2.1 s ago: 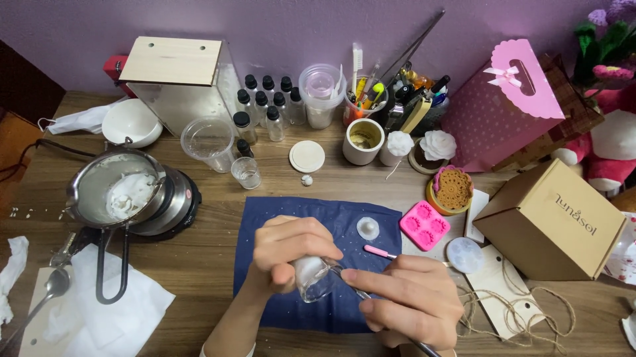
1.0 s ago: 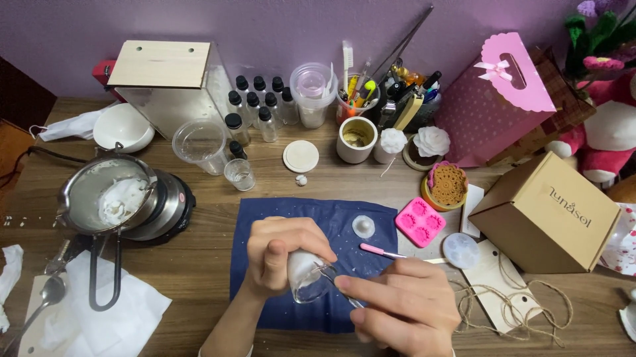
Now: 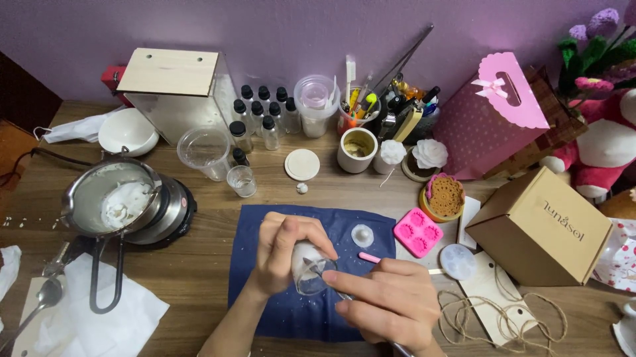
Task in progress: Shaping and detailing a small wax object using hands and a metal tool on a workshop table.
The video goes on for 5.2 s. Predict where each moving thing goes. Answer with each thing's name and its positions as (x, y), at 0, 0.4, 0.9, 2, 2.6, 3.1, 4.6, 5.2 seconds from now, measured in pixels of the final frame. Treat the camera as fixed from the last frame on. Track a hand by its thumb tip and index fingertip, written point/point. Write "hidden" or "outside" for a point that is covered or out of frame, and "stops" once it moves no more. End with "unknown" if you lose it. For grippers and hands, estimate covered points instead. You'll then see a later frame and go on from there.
small glass with white wax: (311, 268) (308, 266) (308, 265) (302, 265) (305, 263) (306, 263) (308, 263) (302, 258)
left hand: (294, 220)/(334, 258) (291, 211)/(329, 256) (296, 212)/(331, 257) (293, 209)/(324, 260) (299, 208)/(327, 258) (299, 208)/(327, 257) (307, 208)/(328, 257) (297, 204)/(323, 252)
right hand: (346, 310)/(343, 304) (349, 313)/(345, 303) (345, 310)/(337, 304) (358, 321)/(335, 309) (349, 322)/(330, 307) (345, 316)/(334, 311) (350, 310)/(337, 299) (344, 300)/(342, 291)

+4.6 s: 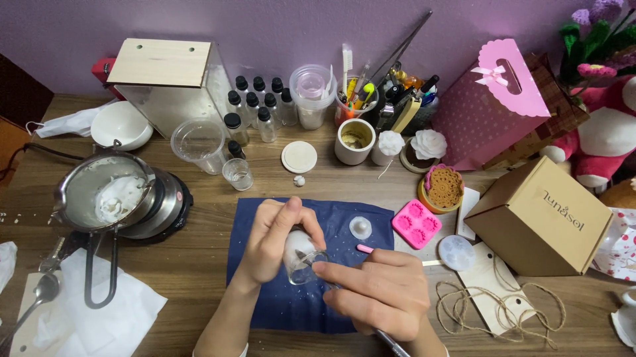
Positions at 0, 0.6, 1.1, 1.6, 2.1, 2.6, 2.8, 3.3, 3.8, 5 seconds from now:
small glass with white wax: (302, 257) (296, 252) (296, 251) (293, 248) (288, 245) (291, 246) (290, 246) (294, 243) (293, 256) (284, 243)
metal sculpting tool: (356, 308) (360, 304) (358, 303) (354, 302) (350, 309) (349, 301) (344, 302) (344, 300) (356, 304) (355, 300)
left hand: (300, 200)/(322, 250) (290, 196)/(317, 245) (285, 194)/(317, 242) (279, 193)/(312, 237) (265, 188)/(302, 233) (269, 191)/(307, 235) (265, 190)/(306, 233) (270, 202)/(315, 223) (286, 217)/(308, 244) (272, 224)/(295, 213)
right hand: (343, 304)/(331, 292) (338, 294)/(336, 285) (340, 295)/(333, 284) (337, 297)/(331, 283) (331, 304)/(329, 292) (332, 296)/(328, 282) (331, 295)/(323, 284) (323, 279)/(320, 279) (344, 293)/(326, 278) (340, 287)/(333, 277)

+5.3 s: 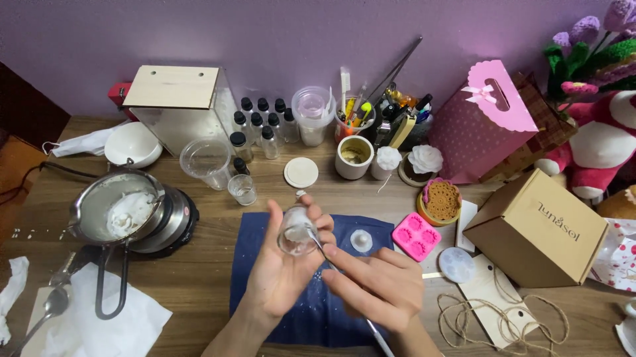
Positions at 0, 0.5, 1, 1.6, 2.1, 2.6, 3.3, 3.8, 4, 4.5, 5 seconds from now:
small glass with white wax: (297, 232) (293, 239) (276, 243) (273, 252) (275, 256) (266, 257) (269, 263) (271, 264) (271, 262) (267, 266) (261, 267)
metal sculpting tool: (351, 295) (343, 304) (336, 302) (328, 310) (327, 310) (325, 313) (315, 316) (318, 316) stops
left hand: (270, 200)/(305, 201) (293, 225)/(295, 212) (248, 226)/(275, 224) (251, 230)/(273, 234) (254, 235)/(276, 239) (238, 235)/(266, 238) (238, 240)/(270, 243) (241, 241)/(269, 246) (245, 237)/(272, 242) (248, 243)/(265, 246) (240, 240)/(258, 248)
right hand: (331, 275)/(330, 273) (327, 283)/(322, 281) (324, 292)/(305, 274) (312, 301)/(294, 285) (309, 302)/(291, 286) (305, 309)/(292, 292) (296, 316)/(281, 296) (301, 308)/(282, 292) (302, 307)/(284, 286) (309, 305)/(287, 288) (308, 323)/(282, 298)

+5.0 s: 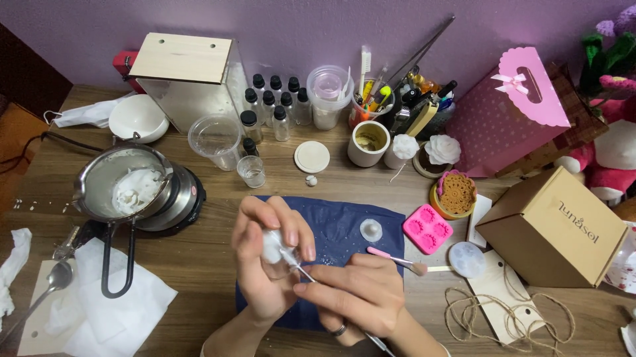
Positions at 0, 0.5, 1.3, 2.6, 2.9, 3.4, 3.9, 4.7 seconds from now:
small glass with white wax: (277, 253) (286, 252) (300, 255) (289, 259) (280, 246) (281, 253) (279, 257) (287, 256)
left hand: (256, 224)/(274, 233) (269, 231)/(289, 233) (273, 230)/(312, 236) (262, 237)/(295, 243) (256, 229)/(278, 214) (282, 230)/(287, 243) (267, 229)/(278, 243) (276, 235)/(290, 242)
right hand: (326, 315)/(297, 286) (327, 305)/(304, 279) (329, 303)/(304, 282) (336, 311)/(304, 286) (316, 312)/(299, 292) (319, 285)/(302, 273) (322, 297)/(293, 283) (319, 286)/(297, 277)

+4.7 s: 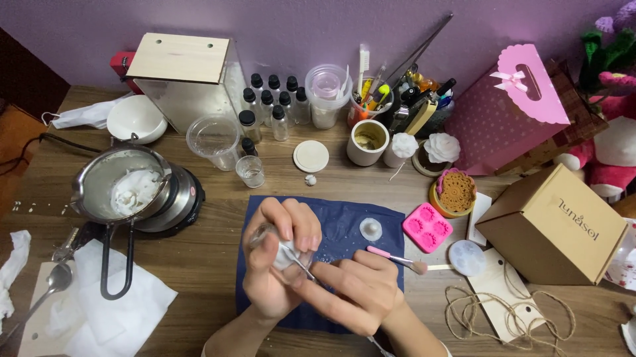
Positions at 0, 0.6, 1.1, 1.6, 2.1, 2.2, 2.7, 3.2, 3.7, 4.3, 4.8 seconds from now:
small glass with white wax: (285, 256) (279, 253) (274, 232) (284, 243) (270, 240) (268, 239) (280, 250) (289, 237) (287, 228) (285, 236) (280, 233)
metal sculpting tool: (338, 303) (346, 302) (342, 293) (342, 295) (340, 302) (333, 305) (341, 301) (353, 297) (350, 297) (349, 287) (346, 283)
left hand: (274, 236)/(288, 242) (253, 233)/(288, 243) (222, 202)/(280, 221) (269, 211)/(287, 229) (251, 215)/(272, 228) (242, 217)/(268, 230) (263, 225)/(282, 240) (273, 220)/(287, 208) (242, 212)/(296, 218) (257, 207)/(292, 227) (251, 203)/(287, 224)
right hand: (318, 286)/(296, 277) (325, 299)/(298, 283) (320, 274)/(302, 260) (319, 275)/(299, 259) (318, 297)/(291, 278) (316, 294)/(286, 278) (318, 291)/(296, 269) (330, 288)/(301, 269) (327, 282)/(317, 263) (321, 266)/(313, 260) (316, 265)/(311, 259)

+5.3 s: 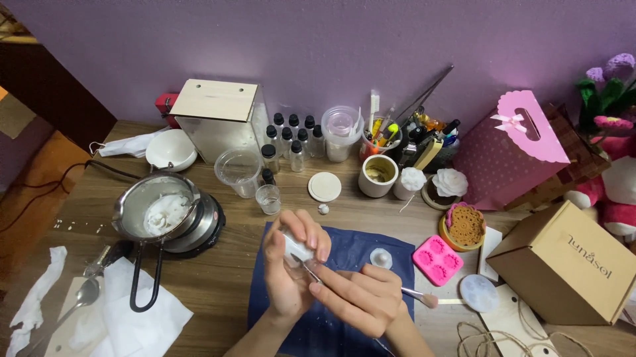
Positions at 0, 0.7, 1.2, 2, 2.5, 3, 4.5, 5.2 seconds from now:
small glass with white wax: (296, 254) (299, 257) (305, 243) (288, 245) (289, 246) (298, 242) (286, 255) (289, 261)
metal sculpting tool: (348, 310) (355, 306) (351, 299) (349, 304) (355, 307) (347, 296) (347, 306) (337, 315)
left hand: (281, 234)/(302, 246) (278, 231)/(300, 250) (279, 220)/(316, 238) (266, 220)/(288, 234) (262, 229)/(296, 237) (277, 224)/(302, 232) (258, 236)/(290, 245) (264, 240)/(293, 250)
right hand: (329, 297)/(315, 282) (331, 286)/(321, 275) (334, 276)/(320, 271) (328, 298)/(312, 269) (330, 296)/(317, 271) (330, 287)/(322, 270) (331, 295)/(317, 286) (324, 308)/(306, 293)

